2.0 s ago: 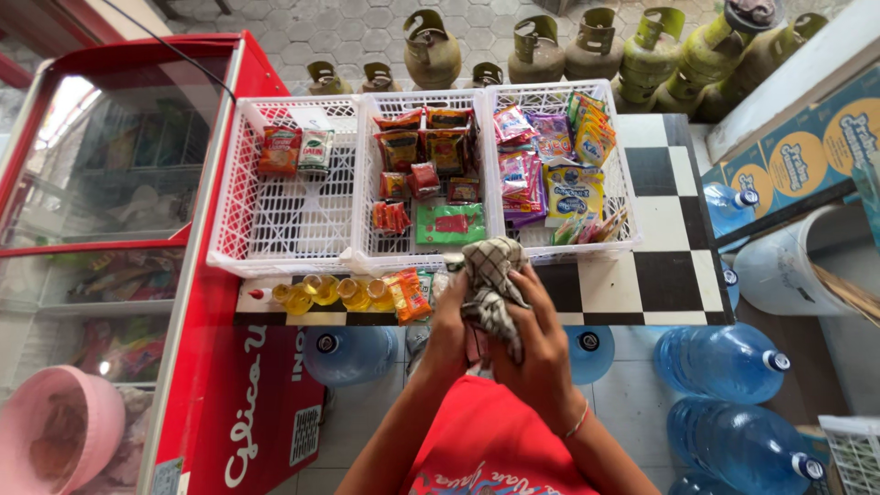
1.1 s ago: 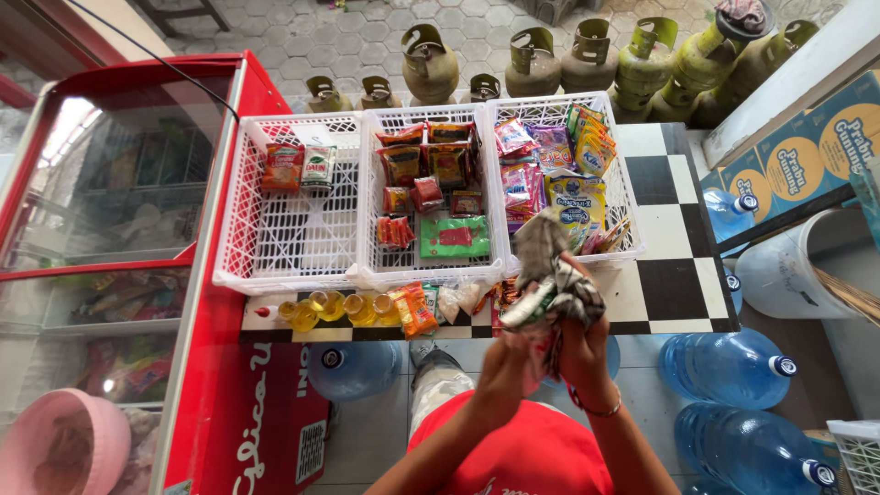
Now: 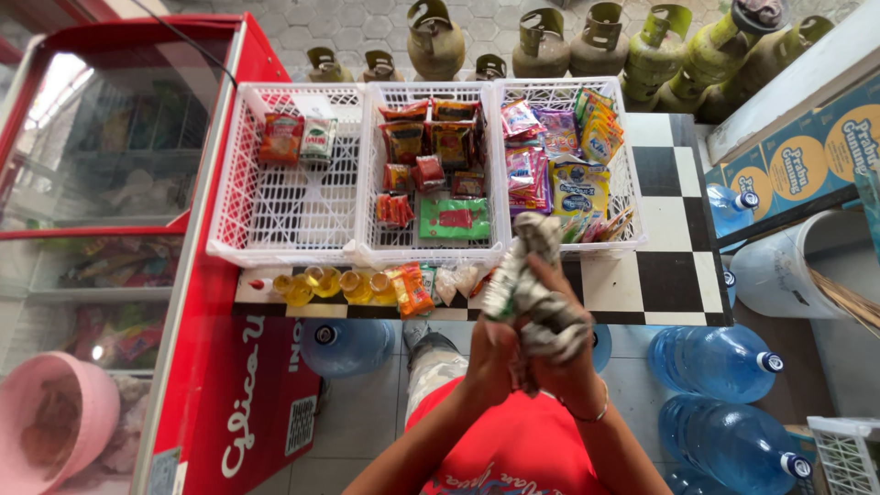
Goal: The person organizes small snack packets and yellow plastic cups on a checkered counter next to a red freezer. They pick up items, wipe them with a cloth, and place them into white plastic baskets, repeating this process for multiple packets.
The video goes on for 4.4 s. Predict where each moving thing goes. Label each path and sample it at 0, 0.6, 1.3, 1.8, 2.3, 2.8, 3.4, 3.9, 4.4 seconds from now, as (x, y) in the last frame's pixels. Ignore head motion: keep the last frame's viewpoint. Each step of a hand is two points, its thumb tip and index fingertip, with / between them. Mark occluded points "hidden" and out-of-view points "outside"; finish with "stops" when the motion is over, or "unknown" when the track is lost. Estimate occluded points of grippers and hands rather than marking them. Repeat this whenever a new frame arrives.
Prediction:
checkered cloth: (547, 302) (500, 303) (408, 290) (365, 231) (338, 198) (347, 240) (437, 239) (537, 300) (602, 398)
white and green Daun packet bundle: (503, 289) (459, 289) (354, 257) (325, 196) (337, 156) (341, 139) stops
orange-brown sachet strip: (483, 285) (483, 285) (483, 285) (483, 285) (483, 285) (483, 285) (483, 285) (483, 285) (516, 293)
left hand: (497, 335)/(513, 264) (451, 298)/(499, 280) (338, 260)/(321, 232) (310, 203)/(317, 198) (333, 159)/(327, 155) (353, 162)/(340, 141) (349, 160)/(338, 147) (421, 311)/(420, 301) (512, 321)/(510, 295)
right hand: (522, 321)/(529, 274) (485, 327)/(486, 288) (381, 313)/(382, 277) (337, 215)/(341, 212) (325, 185)/(331, 174) (337, 228)/(343, 223) (433, 224)/(435, 221) (548, 264)/(545, 268) (613, 365)/(606, 366)

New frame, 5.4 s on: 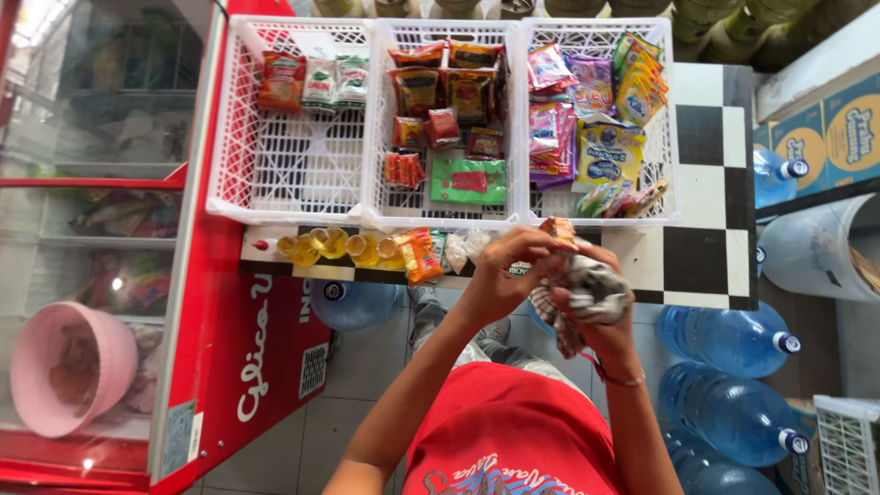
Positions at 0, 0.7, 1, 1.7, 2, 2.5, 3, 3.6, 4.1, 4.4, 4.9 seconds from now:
checkered cloth: (584, 293) (562, 209) (443, 167) (388, 243) (420, 165) (366, 228) (412, 200) (491, 136) (427, 176) (374, 197) (376, 180)
orange-brown sachet strip: (557, 237) (441, 231) (401, 160) (249, 119) (251, 109) (230, 131) (311, 147) (291, 118) (251, 120) (251, 110) (272, 129)
left hand: (558, 262)/(560, 246) (424, 202)/(439, 190) (408, 169)/(410, 142) (168, 52)/(226, 46) (202, 76)/(253, 82) (120, 44)/(186, 63) (293, 120)/(313, 124) (274, 101)/(272, 86) (213, 90)/(229, 67) (229, 79)/(231, 59) (296, 122)/(283, 111)
right hand: (561, 291)/(580, 251) (572, 205)/(592, 160) (383, 206)/(415, 135) (381, 247)/(376, 229) (394, 201)/(388, 192) (340, 254)/(346, 231) (377, 218)/(380, 168) (473, 139)/(463, 136) (413, 200)/(412, 200) (387, 179)/(361, 181) (363, 202)/(369, 170)

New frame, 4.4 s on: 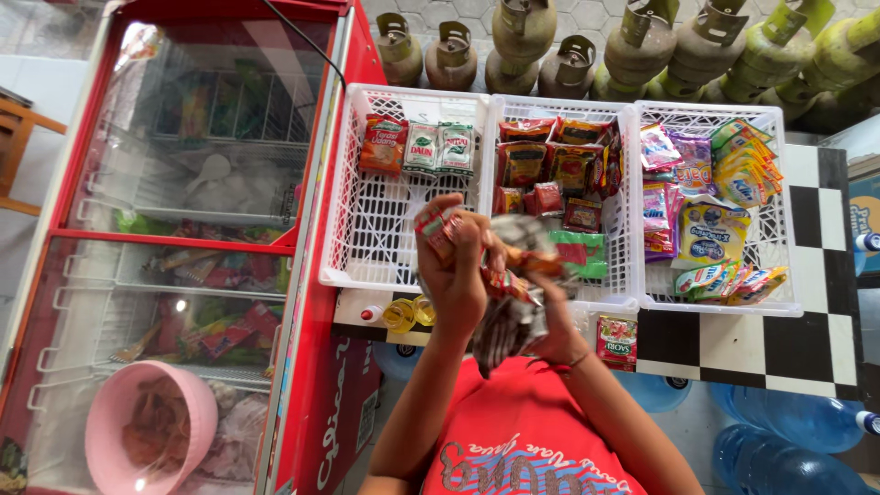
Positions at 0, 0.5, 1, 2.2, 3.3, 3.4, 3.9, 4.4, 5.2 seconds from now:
checkered cloth: (516, 296) (524, 282) (476, 282) (524, 268) (590, 302) (650, 326) (783, 410) (834, 444) outside
orange-brown sachet strip: (484, 261) (457, 250) hidden (448, 187) (460, 197) stops
red Saori sachet strip: (616, 341) (616, 341) (616, 341) (616, 341) (616, 341) (616, 341) (616, 341) (630, 339) (754, 396)
left hand: (466, 230)/(460, 202) (486, 246)/(464, 228) (435, 249)/(450, 237) (467, 178)/(435, 174) (474, 220)/(475, 207) (514, 260)/(515, 250) (618, 346)/(604, 334) (625, 341)/(611, 336) (737, 386)/(741, 368)
right hand: (531, 278)/(499, 277) (510, 305)/(515, 269) (471, 306)/(479, 251) (527, 282)/(532, 260) (608, 313)/(605, 300) (680, 326)/(673, 309) (829, 414)/(807, 390) (873, 453)/(847, 427) outside

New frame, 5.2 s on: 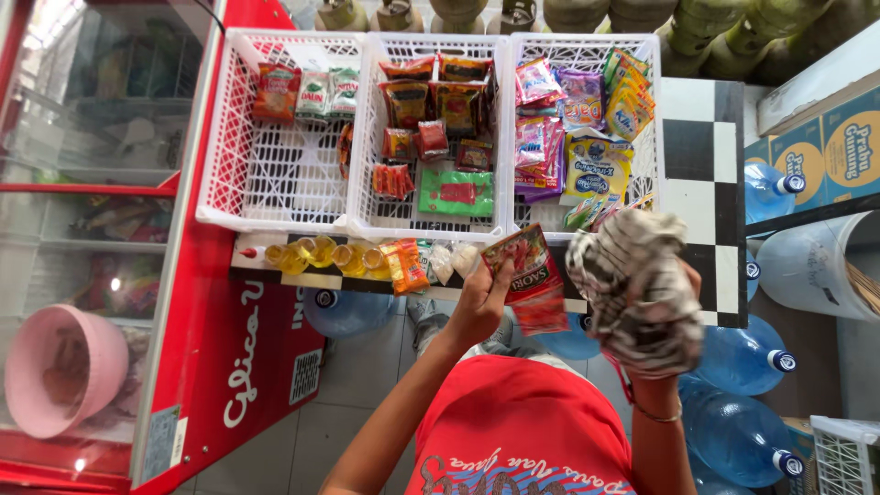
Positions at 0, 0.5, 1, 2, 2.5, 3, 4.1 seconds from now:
checkered cloth: (639, 289) (556, 284) (621, 235) (529, 276) (553, 284) (606, 275) (570, 323)
red Saori sachet strip: (527, 278) (519, 247) (562, 283) (500, 196) (502, 221) (490, 226) (532, 295)
left hand: (509, 268)/(520, 255) (515, 256)/(539, 235) (537, 270)/(557, 258) (488, 239)/(523, 215) (470, 228)/(516, 191) (446, 231)/(488, 170) (527, 285)/(532, 267)
right hand: (628, 295)/(654, 258) (523, 302)/(528, 268) (591, 286)/(615, 247) (510, 316)/(509, 288) (513, 331)/(523, 291) (498, 353)/(522, 276) (541, 306)/(536, 291)

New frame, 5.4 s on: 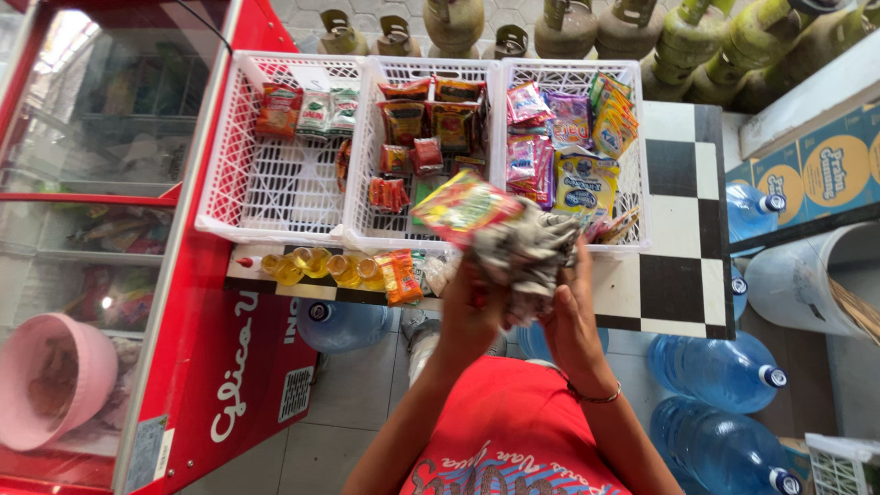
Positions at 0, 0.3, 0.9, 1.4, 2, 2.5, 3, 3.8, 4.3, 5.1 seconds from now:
checkered cloth: (527, 258) (584, 251) (568, 220) (572, 249) (548, 261) (538, 323) (577, 305) (547, 257) (528, 260) (529, 267)
red Saori sachet strip: (465, 213) (498, 250) (514, 225) (535, 230) (501, 247) (510, 315) (532, 302) (509, 317) (454, 228) (483, 263)
left hand: (505, 282)/(498, 246) (495, 279)/(502, 258) (526, 311)/(549, 252) (534, 328)/(541, 237) (557, 311)/(545, 269) (505, 245)/(457, 207) (507, 289)/(516, 278) (492, 271)/(531, 258) (483, 285)/(537, 282) (456, 255)/(490, 235)
right hand: (571, 286)/(568, 235) (593, 268)/(611, 242) (552, 277)/(564, 229) (528, 328)/(567, 263) (539, 297)/(559, 262) (541, 331)/(516, 303) (552, 316)/(543, 290) (530, 308)/(548, 278) (511, 319)/(515, 284) (503, 325)/(534, 291)

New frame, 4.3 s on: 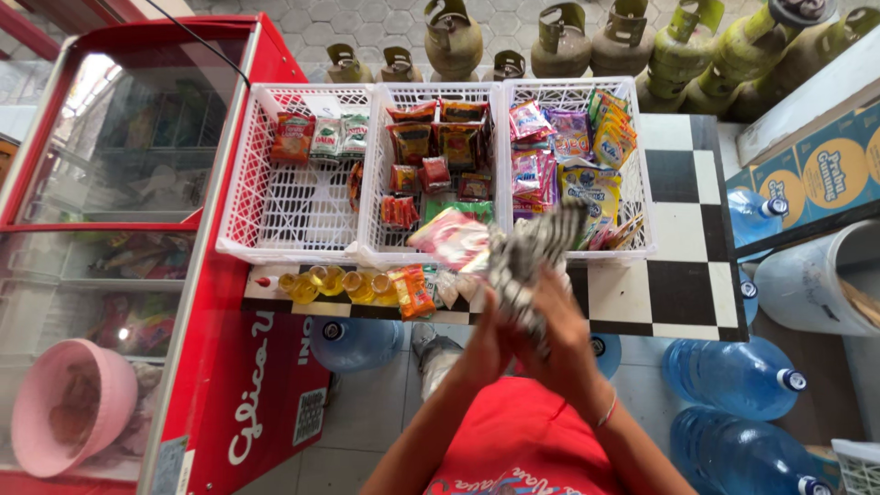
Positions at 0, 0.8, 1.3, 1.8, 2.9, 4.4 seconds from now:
checkered cloth: (529, 268) (531, 277) (529, 274) (533, 282) (512, 288) (526, 272)
red Saori sachet strip: (457, 242) (486, 274) (472, 288) (480, 292) (485, 282) (490, 263)
left hand: (488, 296)/(540, 290) (459, 267)/(491, 247) (495, 287)/(527, 288) (517, 285)/(536, 284) (489, 297)/(514, 283) (494, 278)/(523, 254)
right hand: (517, 326)/(519, 291) (509, 336)/(538, 299) (517, 335)/(527, 313) (533, 323)/(540, 298) (506, 318)/(515, 278) (511, 311)/(514, 273)

